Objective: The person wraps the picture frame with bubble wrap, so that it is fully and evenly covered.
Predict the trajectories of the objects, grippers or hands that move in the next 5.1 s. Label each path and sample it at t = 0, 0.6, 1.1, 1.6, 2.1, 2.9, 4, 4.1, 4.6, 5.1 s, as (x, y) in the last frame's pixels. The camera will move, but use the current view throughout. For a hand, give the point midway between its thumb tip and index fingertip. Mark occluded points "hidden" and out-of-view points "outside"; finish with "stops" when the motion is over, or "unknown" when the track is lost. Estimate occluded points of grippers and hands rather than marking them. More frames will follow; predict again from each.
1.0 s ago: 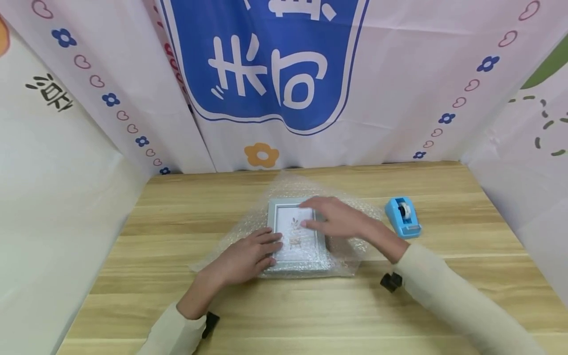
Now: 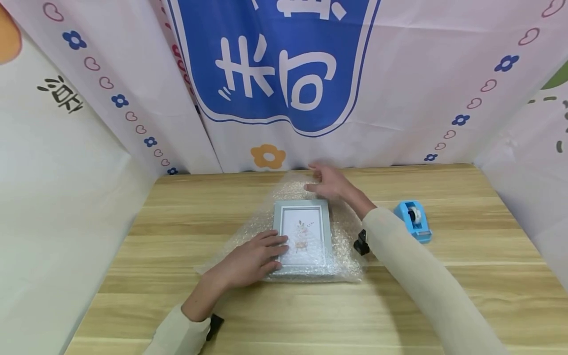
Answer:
right hand: (299, 175) (295, 184) (295, 205) (295, 215) (295, 219) (291, 231) stops

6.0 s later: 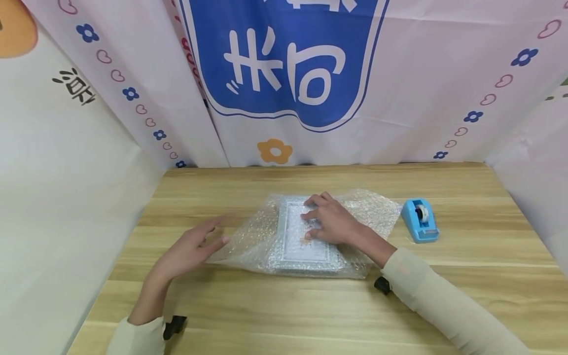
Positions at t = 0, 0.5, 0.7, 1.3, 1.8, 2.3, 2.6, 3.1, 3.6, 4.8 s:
left hand: (220, 226) (198, 239) (199, 243) (209, 242) (216, 240) (209, 244) (211, 241) (225, 241) (236, 239) (233, 240)

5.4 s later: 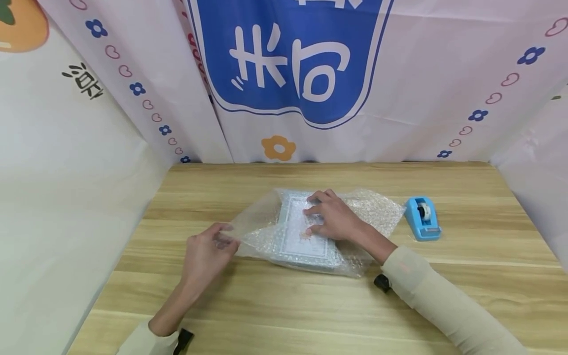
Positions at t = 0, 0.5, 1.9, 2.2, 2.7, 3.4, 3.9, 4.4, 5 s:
left hand: (229, 235) (237, 234) (262, 230) (260, 228) (268, 230) (272, 232) (297, 231) (303, 233) (304, 241)

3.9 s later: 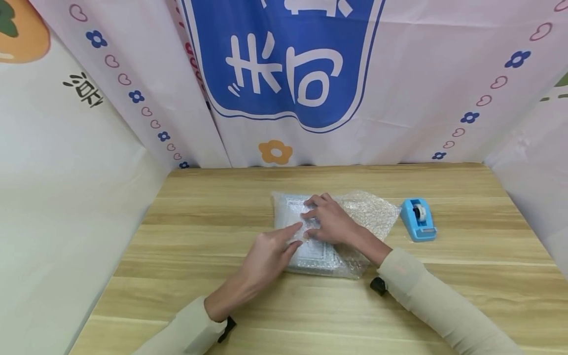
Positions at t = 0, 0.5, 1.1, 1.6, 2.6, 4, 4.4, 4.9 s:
left hand: (294, 233) (300, 235) (301, 243) (305, 251) (292, 241) (291, 247) (291, 239) (291, 241)
right hand: (295, 225) (297, 224) (300, 225) (301, 222) (303, 229) (303, 229) (298, 228) (300, 235)

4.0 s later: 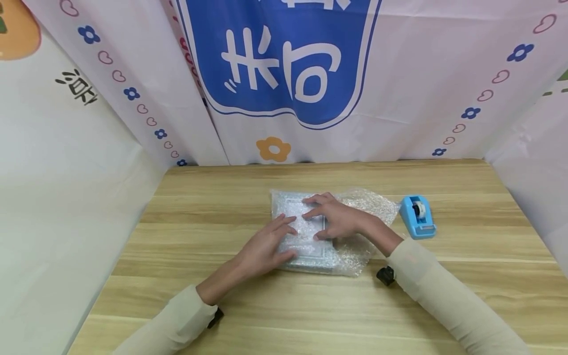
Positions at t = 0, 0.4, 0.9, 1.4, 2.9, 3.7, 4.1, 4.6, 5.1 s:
left hand: (289, 245) (290, 238) (289, 239) (284, 230) (290, 236) stops
right hand: (301, 227) (297, 226) (299, 233) (301, 233) (300, 233) (303, 233) (333, 213) (371, 214) (379, 211)

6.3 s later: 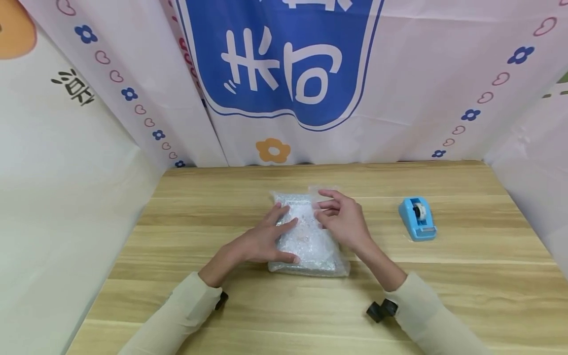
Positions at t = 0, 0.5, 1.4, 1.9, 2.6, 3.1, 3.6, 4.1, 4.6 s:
right hand: (308, 203) (299, 209) (293, 216) (298, 214) (314, 200) (309, 186) (309, 181) (309, 190) (308, 186)

